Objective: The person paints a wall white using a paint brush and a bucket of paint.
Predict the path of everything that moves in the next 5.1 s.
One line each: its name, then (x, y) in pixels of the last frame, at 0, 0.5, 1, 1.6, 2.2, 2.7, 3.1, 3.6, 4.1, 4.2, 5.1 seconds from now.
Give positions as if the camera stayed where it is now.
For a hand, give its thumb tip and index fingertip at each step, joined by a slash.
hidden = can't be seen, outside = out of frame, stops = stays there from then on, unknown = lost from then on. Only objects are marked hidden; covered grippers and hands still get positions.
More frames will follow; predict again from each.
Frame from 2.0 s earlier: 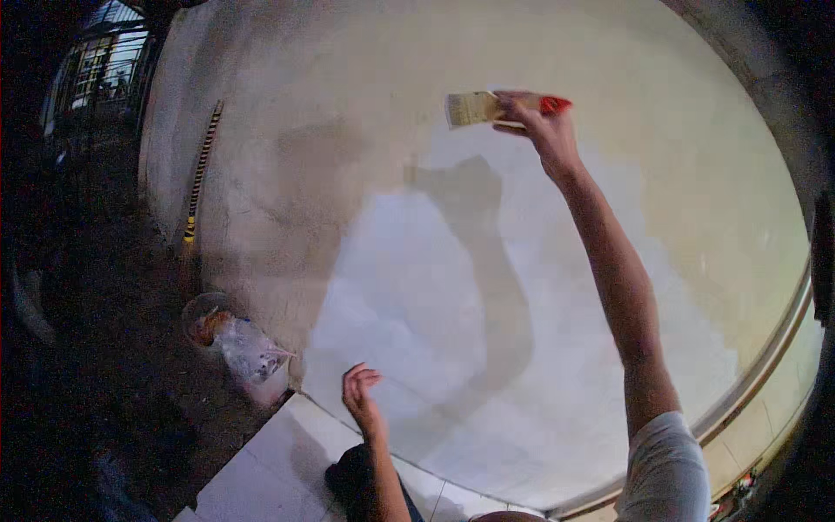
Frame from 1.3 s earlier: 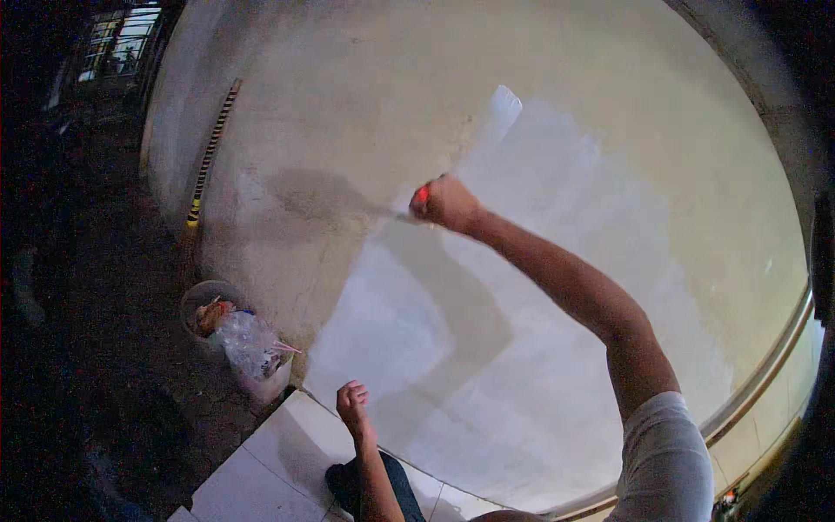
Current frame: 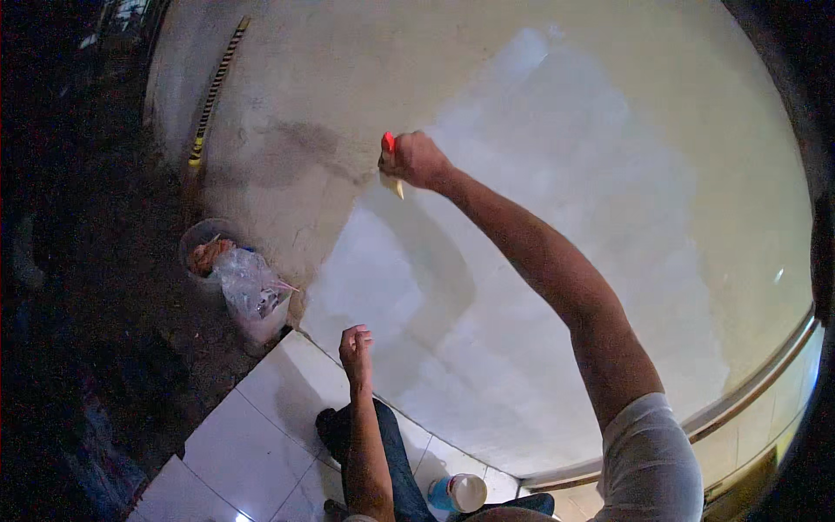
paint brush with red-tipped handle: (391, 166) (522, 58) (535, 28) (491, 26) (499, 47) (462, 113) (496, 81) (580, 22) (540, 5) (511, 50) (356, 201)
left hand: (359, 330)/(364, 328) (358, 331)/(362, 328) (359, 334)/(362, 331) (368, 333)/(370, 331) (362, 336)/(364, 333) (363, 337)/(364, 335) (361, 334)/(364, 332) (365, 338)/(364, 336) (374, 338)/(374, 336) (377, 336)/(376, 335) (376, 345)/(375, 342)
right hand: (395, 152)/(406, 149) (523, 49)/(532, 40) (513, 43)/(519, 43) (475, 36)/(486, 37) (499, 41)/(505, 43) (466, 103)/(480, 100) (516, 85)/(517, 78) (563, 34)/(568, 38) (531, 21)/(525, 12) (499, 60)/(494, 51) (356, 204)/(363, 203)

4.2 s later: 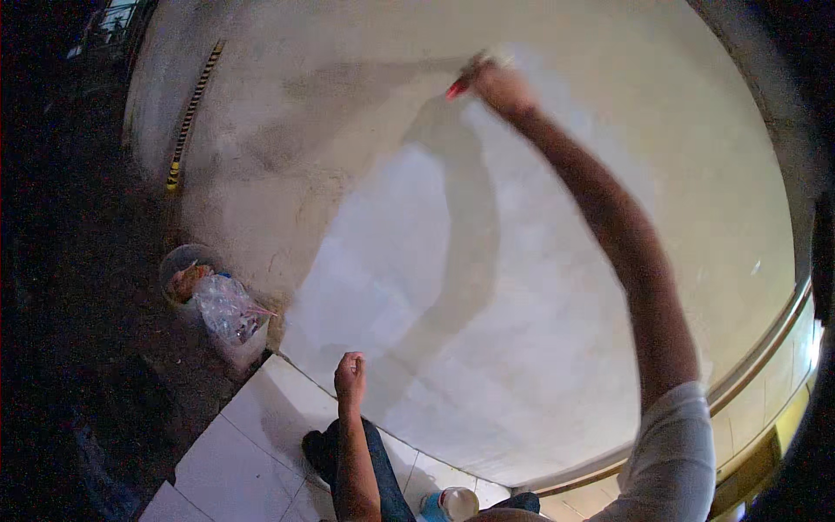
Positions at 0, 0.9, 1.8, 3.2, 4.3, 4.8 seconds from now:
paint brush with red-tipped handle: (474, 74) (330, 227) (364, 290) hidden (523, 484) (509, 478)
left hand: (358, 358)/(357, 357) (358, 367)/(356, 364) (360, 367)/(360, 371) (396, 393)/(390, 397) outside outside
right hand: (462, 84)/(457, 75) (330, 231)/(337, 229) (357, 292)/(365, 290) (675, 70)/(676, 65) (523, 479)/(522, 480) (511, 476)/(509, 479)

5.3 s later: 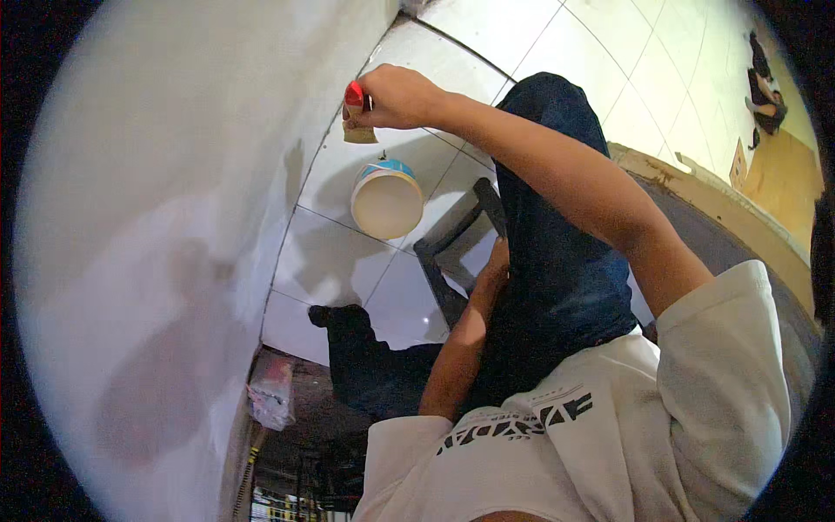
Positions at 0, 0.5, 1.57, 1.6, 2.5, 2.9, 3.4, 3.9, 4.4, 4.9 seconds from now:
paint brush with red-tipped handle: (356, 114) (409, 118) (464, 102) (465, 100) (461, 112) (432, 101) (460, 94) (441, 111) (436, 110) (448, 105)
small white and blue paint bucket: (388, 201) (388, 201) (391, 228) (391, 227) (429, 135) (429, 123) (446, 127) stops
dark plastic stool: (463, 251) (477, 251) hidden hidden (496, 250) stops
left hand: (512, 231)/(510, 234) (492, 207)/(484, 211) (208, 18)/(212, 23) (218, 29)/(220, 34) (400, 142)/(392, 137) (396, 133)/(372, 130) (332, 200)/(325, 167) (409, 173)/(396, 156) (401, 147)/(386, 133) (399, 145)/(384, 130)
right hand: (357, 121)/(368, 108) (401, 123)/(416, 104) (464, 113)/(457, 104) (468, 109)/(460, 101) (464, 125)/(471, 101) (431, 113)/(433, 94) (457, 98)/(459, 89) (439, 114)/(442, 103) (436, 114)/(440, 100) (447, 109)/(446, 97)

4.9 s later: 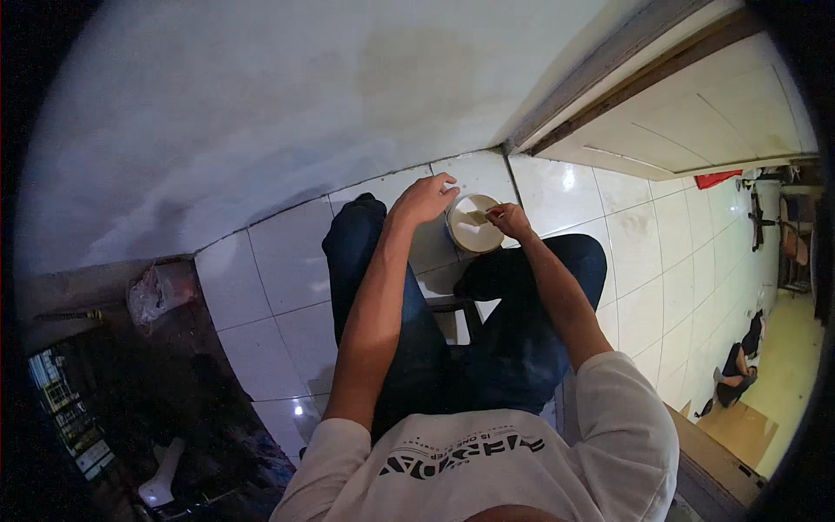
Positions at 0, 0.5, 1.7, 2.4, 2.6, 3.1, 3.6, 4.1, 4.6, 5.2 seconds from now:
paint brush with red-tipped handle: (487, 215) (499, 237) (489, 231) (489, 226) (492, 226) (486, 229) (485, 222) (492, 235) stops
left hand: (457, 191)/(453, 182) (467, 207)/(464, 195) (436, 221)/(432, 210) (442, 228)/(432, 232) (442, 232)/(432, 237) (436, 237)/(426, 230) (433, 237)/(424, 227) (442, 233)/(435, 224) (444, 231)/(442, 224) (441, 234)/(435, 227)
right hand: (485, 216)/(489, 211) (505, 242)/(505, 238) (495, 236)/(498, 235) (494, 233)/(499, 232) (498, 236)/(501, 233) (491, 230)/(497, 233) (490, 231)/(494, 233) (495, 234)/(503, 235) (500, 234)/(504, 235) (491, 236)/(498, 231)

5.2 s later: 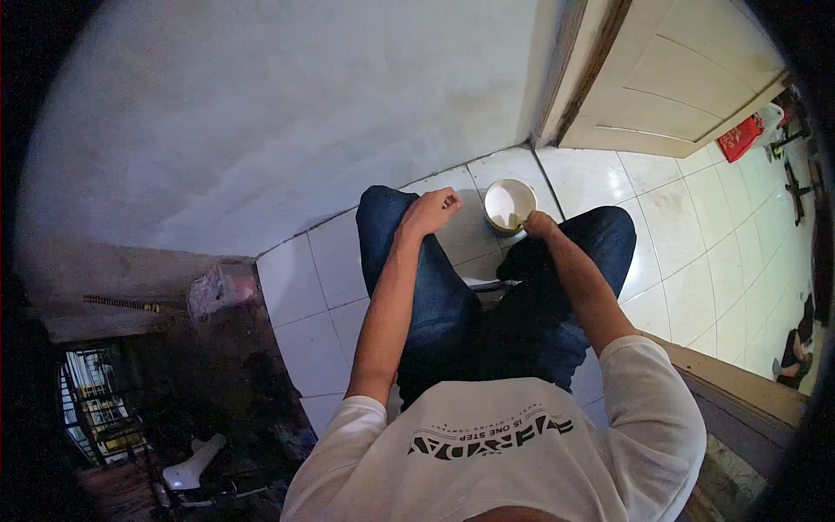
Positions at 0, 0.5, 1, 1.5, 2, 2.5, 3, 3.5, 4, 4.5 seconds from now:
paint brush with red-tipped handle: (519, 223) (512, 224) (518, 221) (531, 215) (517, 223) (556, 216) (502, 209) (514, 214) (539, 150) outside
left hand: (460, 205)/(457, 202) (452, 209)/(448, 206) (458, 208)/(454, 205) (476, 213)/(468, 209) (452, 200)/(454, 199) (489, 194)/(496, 184) (437, 223)/(444, 213) (442, 212)/(449, 206) (467, 226)/(470, 218) (424, 166)/(430, 163)
right hand: (521, 227)/(528, 222) (515, 223)/(522, 226) (521, 221)/(529, 223) (533, 217)/(541, 216) (521, 223)/(528, 220) (559, 220)/(565, 218) (507, 215)/(512, 217) (513, 213)/(521, 217) (567, 150)/(548, 151) outside

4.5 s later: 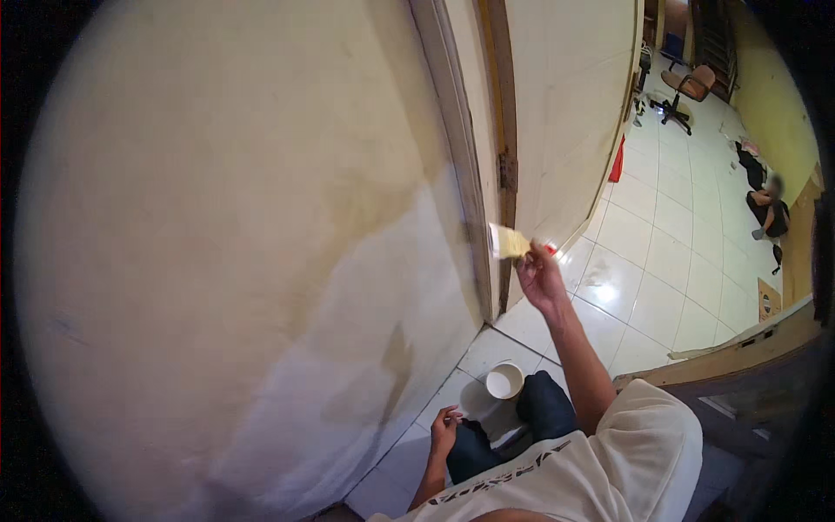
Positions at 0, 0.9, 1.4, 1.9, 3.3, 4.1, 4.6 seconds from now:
paint brush with red-tipped handle: (522, 245) (459, 182) (448, 63) (469, 90) (479, 216) (492, 69) (446, 24)
left hand: (456, 414)/(456, 407) (401, 398)/(407, 388) (357, 368)/(367, 357) (256, 386)/(258, 370) (296, 290)/(229, 251) (280, 286)/(212, 254) (274, 292)/(198, 261)
right hand: (537, 243)/(529, 247) (469, 173)/(458, 171) (468, 53)/(451, 50) (477, 93)/(465, 90) (480, 214)/(475, 191) (476, 86)/(457, 61) (459, 53)/(434, 24)

